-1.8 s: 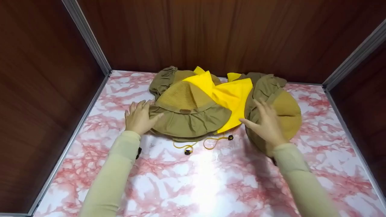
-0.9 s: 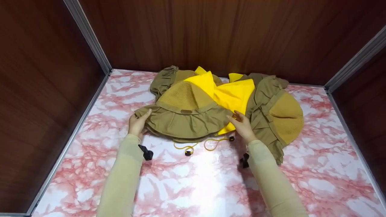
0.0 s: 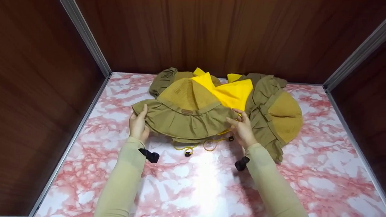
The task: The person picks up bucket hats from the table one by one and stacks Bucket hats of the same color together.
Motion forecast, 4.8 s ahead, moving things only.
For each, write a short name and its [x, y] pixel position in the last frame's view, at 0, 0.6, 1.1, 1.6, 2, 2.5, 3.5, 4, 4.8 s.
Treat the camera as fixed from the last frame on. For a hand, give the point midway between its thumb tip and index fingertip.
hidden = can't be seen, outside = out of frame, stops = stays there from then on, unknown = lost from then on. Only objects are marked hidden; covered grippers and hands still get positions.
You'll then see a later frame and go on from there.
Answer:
khaki bucket hat with leather tag: [188, 110] [207, 115] [234, 140] [258, 166] [263, 176] [263, 179] [257, 186] stops
yellow bucket hat with sprout: [204, 81] [204, 81] [204, 81] [204, 81] [204, 81] [204, 81] [204, 81] [191, 108] [193, 110]
left hand: [150, 102] [160, 101] [185, 125] [205, 155] [212, 166] [211, 171] [180, 133] [174, 125] [186, 126]
right hand: [233, 111] [255, 112] [285, 133] [310, 160] [312, 174] [305, 179] [281, 146] [253, 135] [236, 131]

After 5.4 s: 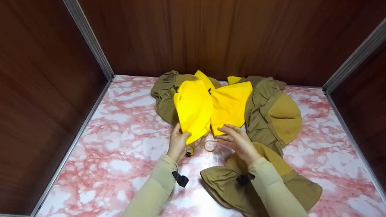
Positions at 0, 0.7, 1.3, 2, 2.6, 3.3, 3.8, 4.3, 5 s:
yellow bucket hat with sprout: [194, 110] [200, 122] [193, 114] [175, 121] [163, 127] [165, 149] [166, 150] stops
left hand: [193, 124] [190, 130] [160, 122] [158, 123] [142, 127] [132, 138] [136, 141] stops
right hand: [227, 125] [227, 114] [220, 118] [198, 136] [205, 133] [207, 153] [209, 155] [212, 154] [247, 128]

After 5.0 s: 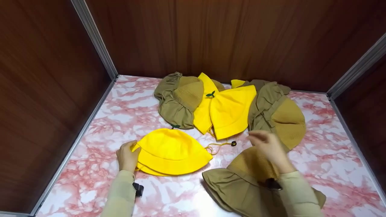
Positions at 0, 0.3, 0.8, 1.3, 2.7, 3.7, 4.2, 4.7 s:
khaki bucket hat with bow: [277, 119] [277, 119] [276, 119] [276, 120] [286, 118] [262, 131] [258, 124] [253, 125]
left hand: [141, 142] [142, 142] [153, 134] [174, 135] [237, 151] [240, 117] [233, 118] [236, 124]
right hand: [251, 133] [285, 125] [292, 141] [290, 143] [310, 121] [293, 131] [303, 127] [292, 130]

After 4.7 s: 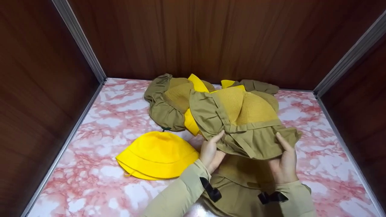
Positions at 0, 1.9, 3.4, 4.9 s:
khaki bucket hat with bow: [243, 125] [254, 163] [254, 185] [253, 181]
left hand: [227, 125] [214, 142] [214, 162] unknown

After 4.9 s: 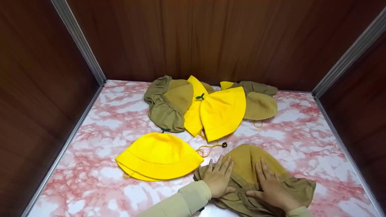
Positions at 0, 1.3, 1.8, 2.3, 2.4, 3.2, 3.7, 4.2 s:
yellow bucket hat with sprout: [222, 113] [222, 112] [222, 112] [224, 110] [225, 111] [236, 121] [231, 119] [228, 110]
right hand: [253, 176] [259, 165] [257, 131] [244, 127] [243, 127] [250, 117] [256, 115] [249, 116]

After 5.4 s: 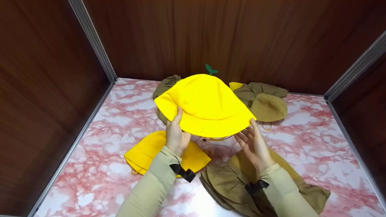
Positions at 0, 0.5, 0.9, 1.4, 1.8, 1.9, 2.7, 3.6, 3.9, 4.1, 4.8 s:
yellow bucket hat with sprout: [206, 106] [205, 111] [200, 116] [184, 135] [173, 145] [171, 146] [169, 151] [166, 152] stops
left hand: [183, 101] [174, 103] [158, 103] [147, 118] [137, 131] [136, 133] [143, 139] unknown
right hand: [249, 120] [246, 117] [245, 120] [224, 132] [210, 141] [208, 143] [203, 149] [202, 156] stops

